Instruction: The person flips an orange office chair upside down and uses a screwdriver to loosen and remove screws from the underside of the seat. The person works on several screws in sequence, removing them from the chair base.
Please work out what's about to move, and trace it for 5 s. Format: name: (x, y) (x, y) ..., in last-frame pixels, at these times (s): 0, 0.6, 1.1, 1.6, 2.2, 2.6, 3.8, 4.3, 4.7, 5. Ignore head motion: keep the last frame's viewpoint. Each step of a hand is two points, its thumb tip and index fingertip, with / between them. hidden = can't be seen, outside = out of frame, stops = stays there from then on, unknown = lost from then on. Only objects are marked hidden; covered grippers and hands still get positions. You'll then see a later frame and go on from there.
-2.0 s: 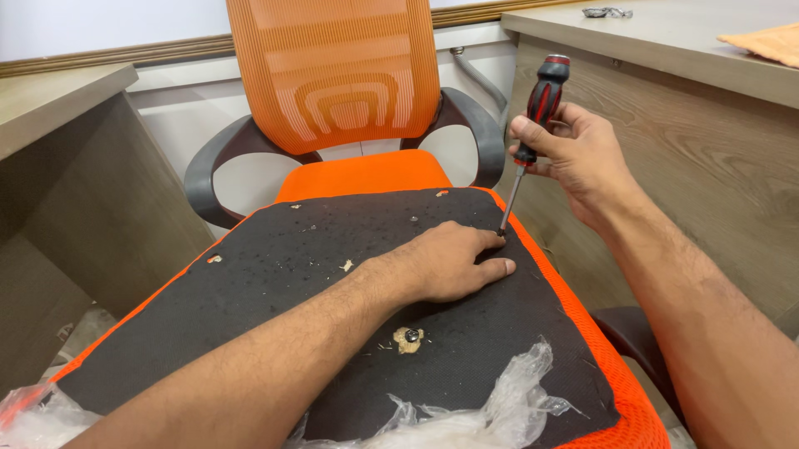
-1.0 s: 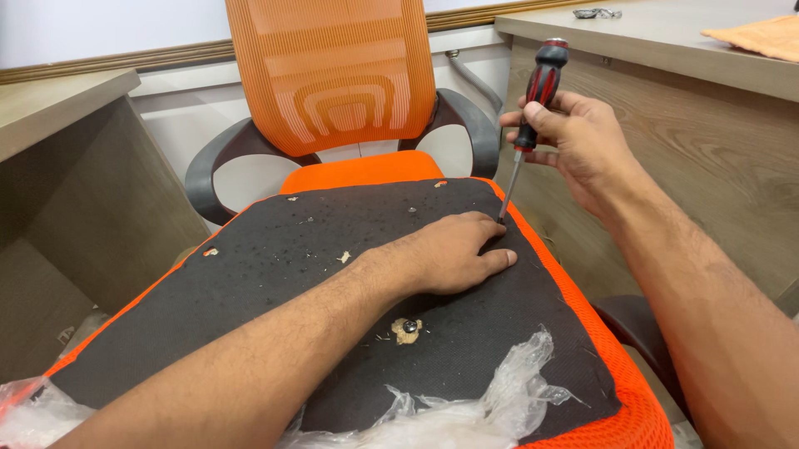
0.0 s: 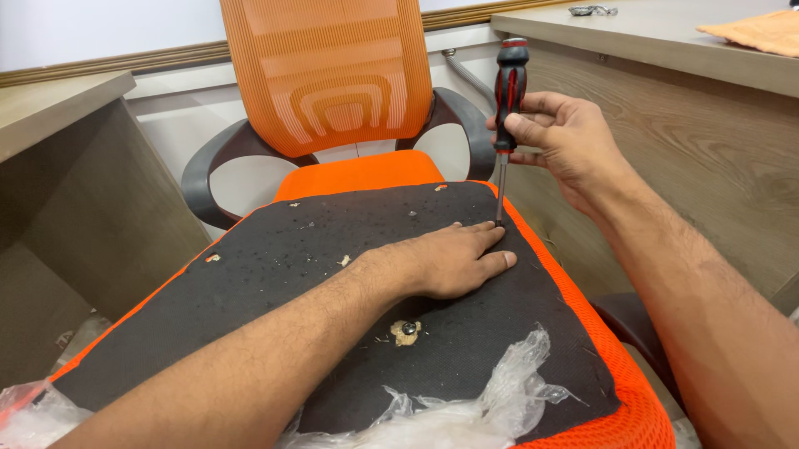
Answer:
red and black screwdriver: (507, 125) (504, 128) (492, 131) (503, 133) (482, 138) (496, 134) (511, 129) (496, 136) (511, 129) (529, 129)
left hand: (509, 257)/(498, 229) (518, 270)/(512, 237) (519, 269)/(511, 236) (519, 273)/(513, 237) (519, 272)/(509, 238) (521, 272)/(500, 232) stops
right hand: (509, 120)/(503, 106) (493, 130)/(496, 120) (482, 121)/(483, 109) (486, 69)/(490, 105) (448, 90)/(467, 117) (475, 80)/(478, 109) (487, 90)/(499, 104) (466, 114)/(492, 118) (500, 71)/(507, 97) (520, 60)/(518, 84)

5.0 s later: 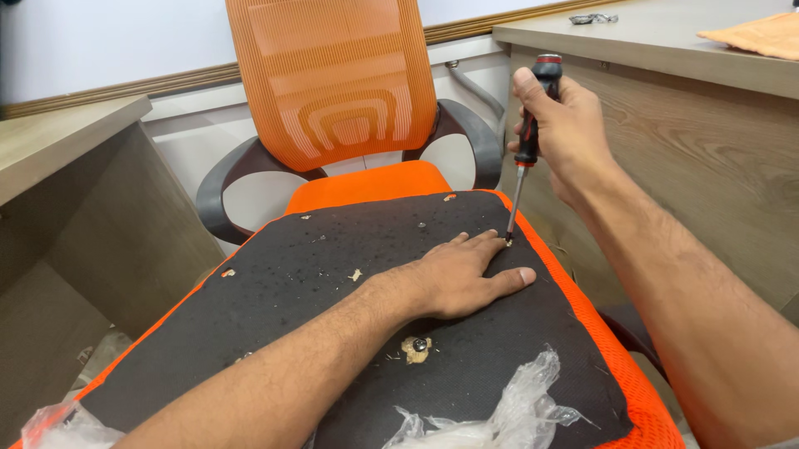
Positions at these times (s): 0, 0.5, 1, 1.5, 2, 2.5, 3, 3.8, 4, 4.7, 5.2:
red and black screwdriver: (531, 137) (523, 139) (507, 143) (521, 143) (506, 148) (512, 144) (505, 146) (500, 144) (503, 144) (512, 131) (491, 148)
right hand: (518, 70)/(517, 93) (498, 77)/(512, 104) (476, 96)/(500, 113) (506, 78)/(510, 107) (470, 99)/(495, 123) (491, 105)/(502, 112) (478, 94)/(494, 124) (487, 125)/(493, 116) (484, 125)/(493, 116) (495, 116)/(502, 108) (474, 134)/(482, 119)

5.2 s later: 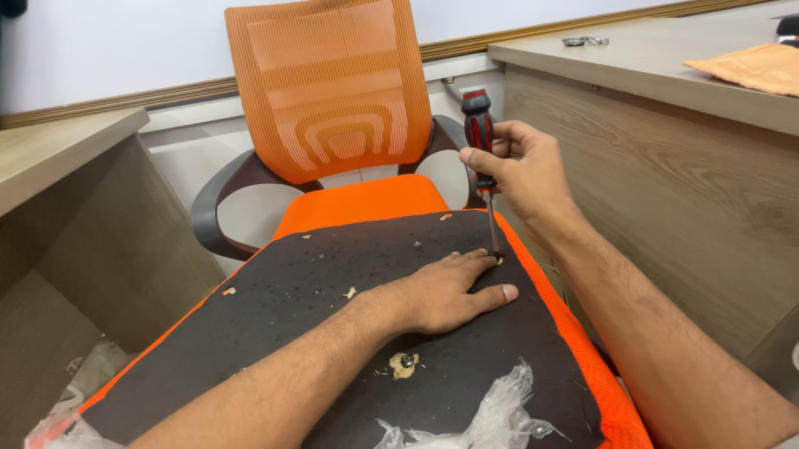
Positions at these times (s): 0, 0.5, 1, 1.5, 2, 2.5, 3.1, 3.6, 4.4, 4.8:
red and black screwdriver: (484, 167) (483, 165) (488, 157) (489, 159) (487, 157) (492, 155) (491, 155) (492, 154) (516, 151) (515, 156)
right hand: (468, 153)/(476, 138) (474, 145)/(471, 143) (477, 139)/(477, 135) (471, 142)/(479, 136) (469, 148)/(477, 134) (476, 144)/(487, 126) (475, 145)/(485, 129) (476, 141)/(485, 126) (493, 129)/(507, 112) (500, 97)/(509, 121)

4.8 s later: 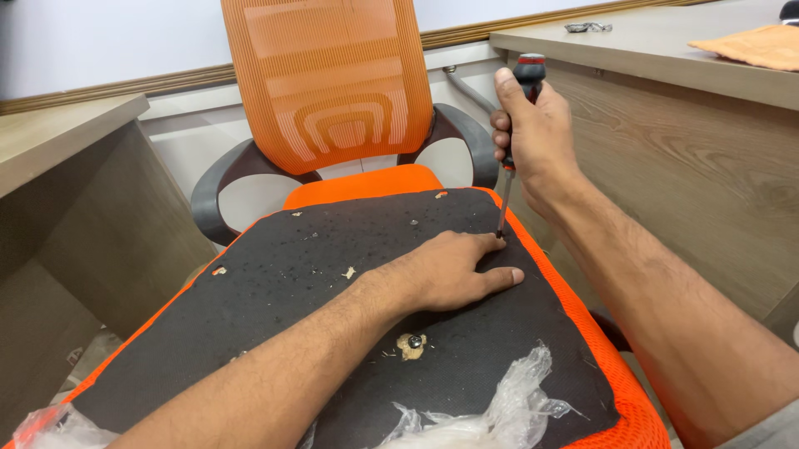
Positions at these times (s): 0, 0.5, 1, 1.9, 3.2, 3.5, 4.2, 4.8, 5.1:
red and black screwdriver: (517, 137) (517, 139) (503, 140) (507, 135) (485, 147) (457, 163) (456, 179) (456, 158) (447, 148)
shiny silver screw: (415, 342) (415, 342) (415, 342) (415, 342) (415, 342) (413, 337) (410, 327) (412, 305) (408, 300)
left hand: (518, 274)/(498, 241) (518, 276)/(500, 246) (517, 276)/(500, 245) (490, 265)/(464, 235) (511, 402)/(518, 353) (423, 380)/(417, 360) (403, 346)/(397, 330) (408, 312)/(406, 297) (408, 307)/(393, 294)
right hand: (501, 76)/(510, 102) (501, 93)/(515, 102) (491, 130)/(505, 110) (490, 128)/(505, 123) (478, 124)/(476, 125) (450, 138)/(445, 139) (446, 161)/(449, 145) (444, 135)/(449, 112) (435, 124)/(442, 104)

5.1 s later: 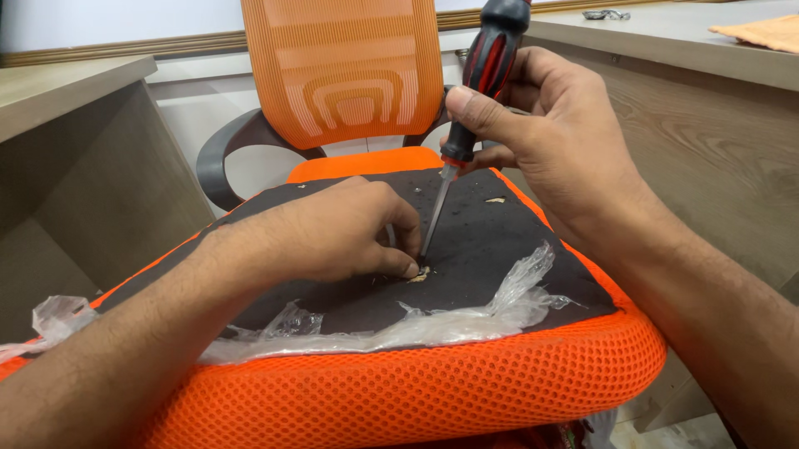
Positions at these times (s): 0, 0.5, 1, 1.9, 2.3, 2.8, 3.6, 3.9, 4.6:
red and black screwdriver: (467, 122) (434, 126) (447, 131) (452, 138) (450, 141) (445, 142) (416, 142) (433, 143) (437, 142)
left hand: (419, 278)/(405, 266) (419, 286)/(410, 268) (416, 289)/(406, 274) (421, 287)/(398, 280) (423, 292)/(403, 279) (427, 292)/(405, 281) (425, 293)/(399, 285) (428, 294)/(399, 287) (421, 295)/(400, 282)
right hand: (459, 96)/(465, 80) (421, 111)/(424, 86) (431, 111)/(440, 97) (433, 123)/(447, 102) (434, 129)/(441, 108) (434, 132)/(434, 110) (412, 155)/(409, 141) (415, 163)/(414, 141) (422, 158)/(417, 139)

